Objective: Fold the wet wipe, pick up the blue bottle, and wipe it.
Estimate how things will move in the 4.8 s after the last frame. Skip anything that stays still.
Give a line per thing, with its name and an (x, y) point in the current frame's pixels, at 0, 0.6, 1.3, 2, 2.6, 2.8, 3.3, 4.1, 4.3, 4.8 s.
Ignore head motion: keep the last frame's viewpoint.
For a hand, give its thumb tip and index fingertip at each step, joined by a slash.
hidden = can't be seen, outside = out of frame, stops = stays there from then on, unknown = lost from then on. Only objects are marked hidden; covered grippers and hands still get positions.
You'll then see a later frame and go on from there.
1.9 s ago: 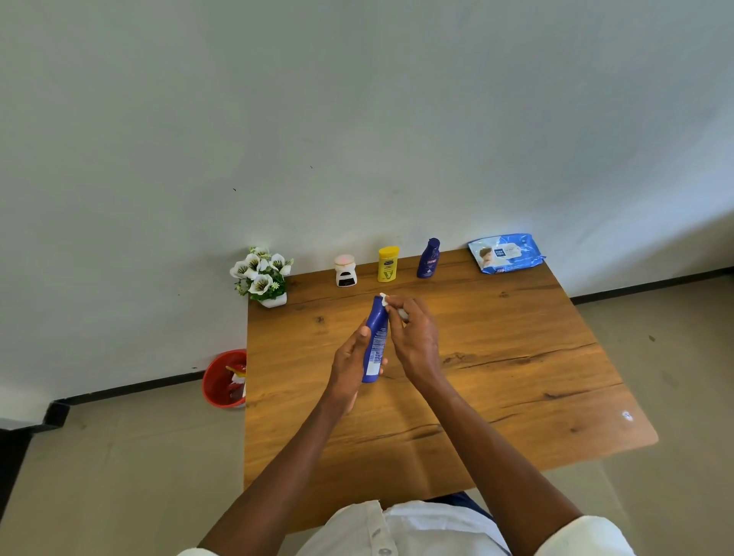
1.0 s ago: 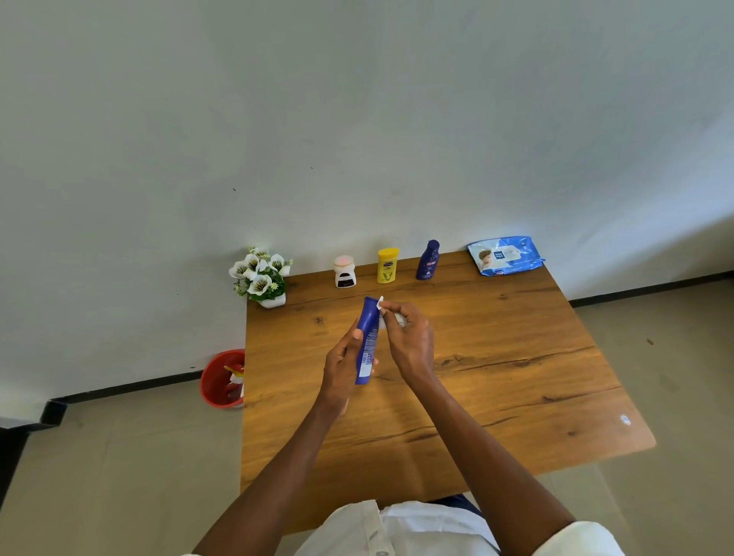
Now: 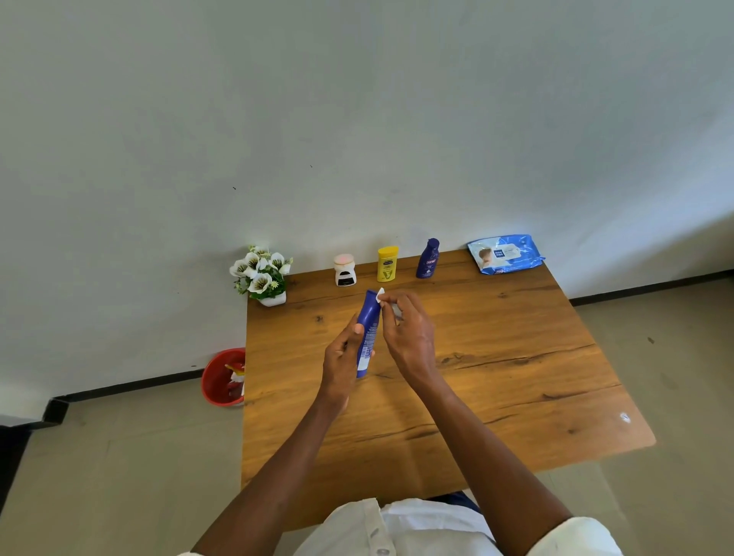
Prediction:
blue lotion bottle: (367, 334) (373, 332) (371, 331) (376, 332) (387, 333) (395, 333) (399, 325) (409, 306) (394, 301) (416, 292)
white wet wipe: (389, 303) (402, 304) (398, 304) (409, 313) (417, 303) (406, 293) (448, 314) (461, 288) (471, 293) (480, 295)
left hand: (361, 325)/(365, 313) (362, 324)/(372, 319) (365, 322)/(366, 311) (366, 322)/(376, 324) (373, 325)/(393, 327) (385, 325)/(405, 327) (410, 315)/(406, 315) (412, 293)/(404, 292) (405, 287)/(402, 290) (416, 271)/(428, 278)
right hand: (386, 305)/(384, 298) (395, 302)/(394, 294) (391, 305)/(392, 296) (411, 306)/(410, 300) (418, 307)/(416, 298) (412, 305)/(408, 291) (455, 309)/(451, 301) (465, 286)/(462, 277) (475, 290)/(472, 281) (484, 293)/(481, 284)

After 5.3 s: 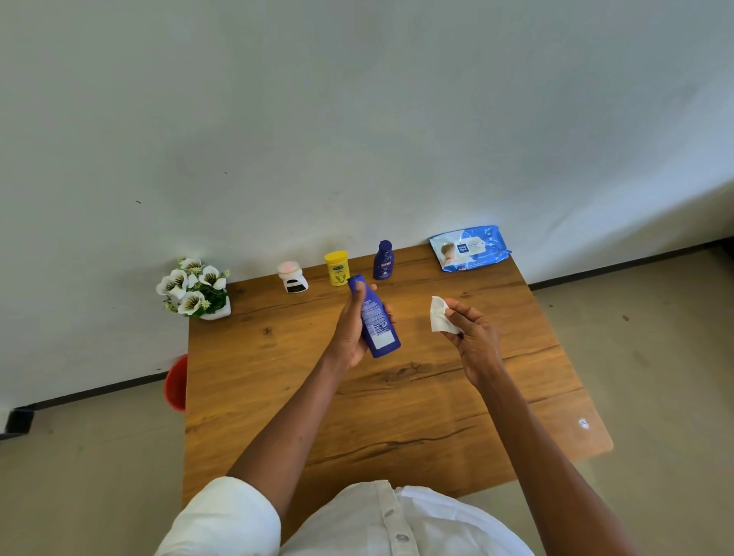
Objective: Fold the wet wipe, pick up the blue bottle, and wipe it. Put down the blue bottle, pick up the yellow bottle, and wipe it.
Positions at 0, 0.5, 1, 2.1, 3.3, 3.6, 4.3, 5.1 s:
blue lotion bottle: (374, 318) (377, 311) (416, 278) (425, 248) (423, 254) stops
blue lotion bottle: (383, 260) (383, 260) (383, 260) (383, 260) (383, 261) (383, 261) (358, 316) (306, 397)
white wet wipe: (443, 315) (445, 313) (470, 325) (482, 328) (467, 332) (473, 336) (439, 326) (345, 367)
left hand: (369, 287)/(381, 295) (368, 289)/(391, 289) (427, 273)/(409, 265) (439, 247)/(420, 241) (396, 271)/(375, 259) (392, 269)/(378, 262) (365, 328)/(360, 317) (304, 414)/(307, 402)
right hand: (448, 313)/(445, 302) (452, 310)/(447, 301) (474, 322)/(471, 314) (486, 324)/(483, 318) (474, 321)/(465, 321) (480, 325)/(471, 325) (453, 326)/(442, 311) (356, 375)/(346, 356)

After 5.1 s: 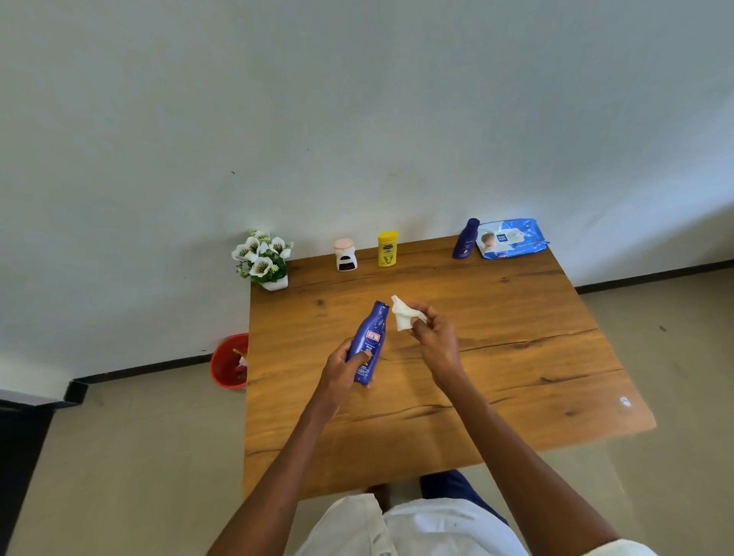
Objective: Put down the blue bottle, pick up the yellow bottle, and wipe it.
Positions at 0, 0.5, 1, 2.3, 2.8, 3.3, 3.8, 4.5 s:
blue lotion bottle: (368, 343) (362, 347) (368, 336) (371, 319) (367, 324) (372, 323) (371, 322) (372, 312)
white wet wipe: (406, 314) (377, 313) (377, 306) (383, 291) (407, 299) (388, 289) (396, 290) (389, 284)
left hand: (368, 354)/(369, 346) (363, 351)/(365, 341) (367, 342)/(369, 330) (378, 334)/(370, 310) (369, 336)/(366, 317) (377, 328)/(372, 313) (374, 324)/(373, 312) (379, 321)/(371, 296)
right hand: (416, 321)/(408, 304) (385, 335)/(374, 315) (381, 333)/(375, 315) (388, 286)/(390, 284) (412, 296)/(413, 288) (392, 288)/(395, 282) (400, 288)/(399, 284) (393, 289)/(393, 278)

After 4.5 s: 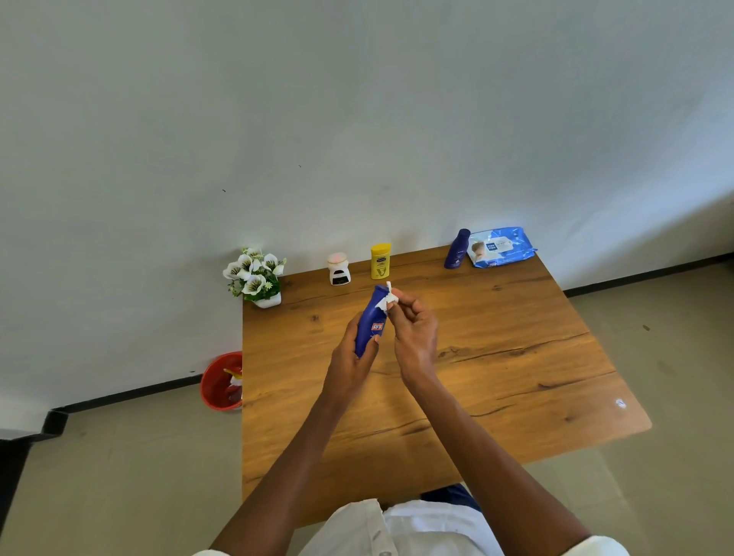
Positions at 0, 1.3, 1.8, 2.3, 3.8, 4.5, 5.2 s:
blue lotion bottle: (372, 328) (370, 337) (368, 335) (351, 337) (348, 330) (342, 327) (316, 327)
white wet wipe: (388, 299) (386, 312) (378, 306) (398, 308) (393, 304) (357, 302) (383, 310)
left hand: (379, 336)/(370, 311) (372, 343)/(368, 327) (367, 339)/(373, 323) (342, 338)/(363, 332) (340, 334)/(359, 330) (332, 330)/(359, 330) (317, 333)/(348, 325)
right hand: (392, 304)/(392, 293) (394, 314)/(388, 302) (379, 318)/(377, 305) (408, 311)/(406, 297) (400, 317)/(394, 296) (361, 306)/(359, 292) (388, 312)/(383, 297)

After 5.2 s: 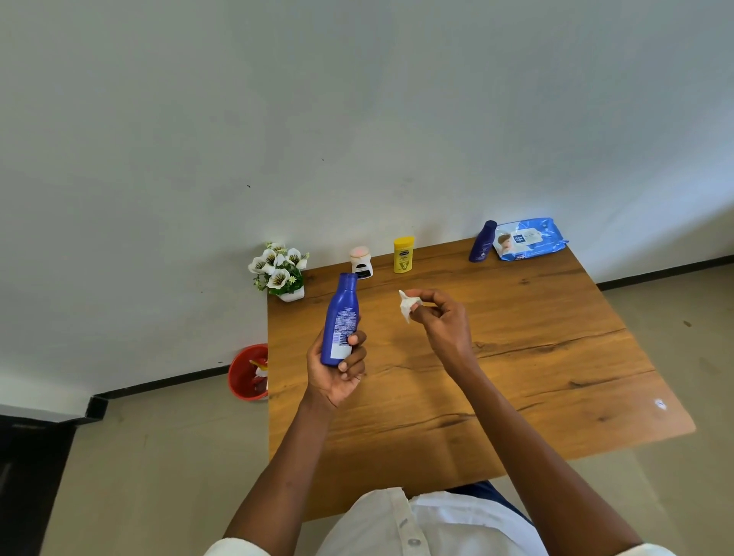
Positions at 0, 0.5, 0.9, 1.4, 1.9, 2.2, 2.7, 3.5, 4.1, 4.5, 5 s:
blue lotion bottle: (341, 321) (356, 314) (364, 318) (374, 320) (377, 320) (379, 318) (376, 318) (373, 311) (369, 316) (374, 315) (375, 309)
white wet wipe: (408, 305) (409, 302) (415, 301) (420, 297) (400, 294) (388, 295) (384, 294) (428, 295) (431, 299) (437, 299) (439, 301)
left hand: (341, 327)/(372, 320) (361, 317)/(362, 304) (358, 317)/(375, 314) (391, 328)/(378, 314) (396, 329)/(378, 312) (399, 326)/(375, 305) (395, 324)/(375, 305) (373, 315)/(378, 305) (354, 321)/(381, 313) (359, 319)/(384, 311) (362, 315)/(385, 306)
right hand: (413, 307)/(409, 292) (413, 305)/(409, 290) (418, 303)/(415, 289) (424, 300)/(420, 287) (404, 297)/(400, 283) (388, 298)/(392, 282) (392, 297)/(387, 284) (436, 297)/(434, 284) (441, 301)/(437, 286) (446, 300)/(443, 286) (448, 301)/(447, 288)

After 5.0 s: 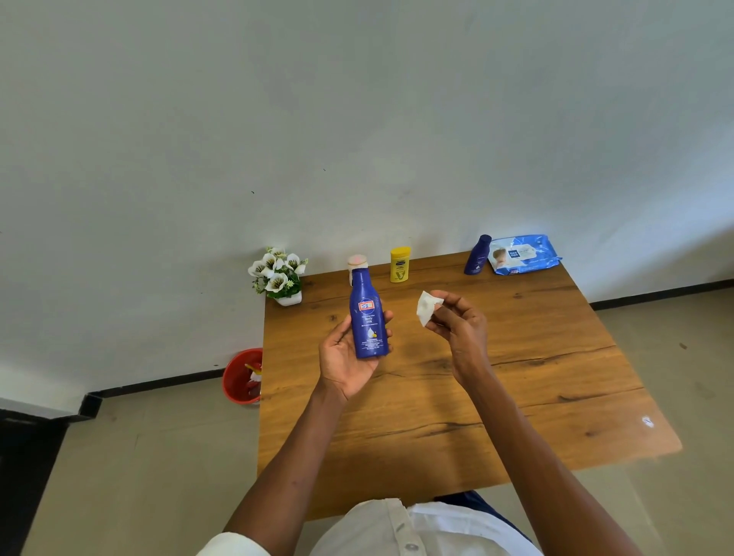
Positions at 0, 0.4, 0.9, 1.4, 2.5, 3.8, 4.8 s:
blue lotion bottle: (367, 314) (363, 308) (356, 307) (360, 304) (361, 311) (363, 318) (414, 312)
white wet wipe: (428, 307) (393, 326) (392, 349) (380, 341) (424, 316) (429, 317) (468, 318)
left hand: (354, 319)/(377, 311) (352, 312)/(369, 306) (347, 312)/(361, 306) (351, 311)/(370, 304) (349, 314)/(374, 306) (372, 317)/(367, 302) (415, 306)/(412, 304)
right hand: (437, 308)/(435, 295) (398, 326)/(391, 314) (403, 352)/(388, 341) (381, 346)/(377, 331) (426, 310)/(425, 304) (431, 312)/(430, 305) (471, 313)/(469, 310)

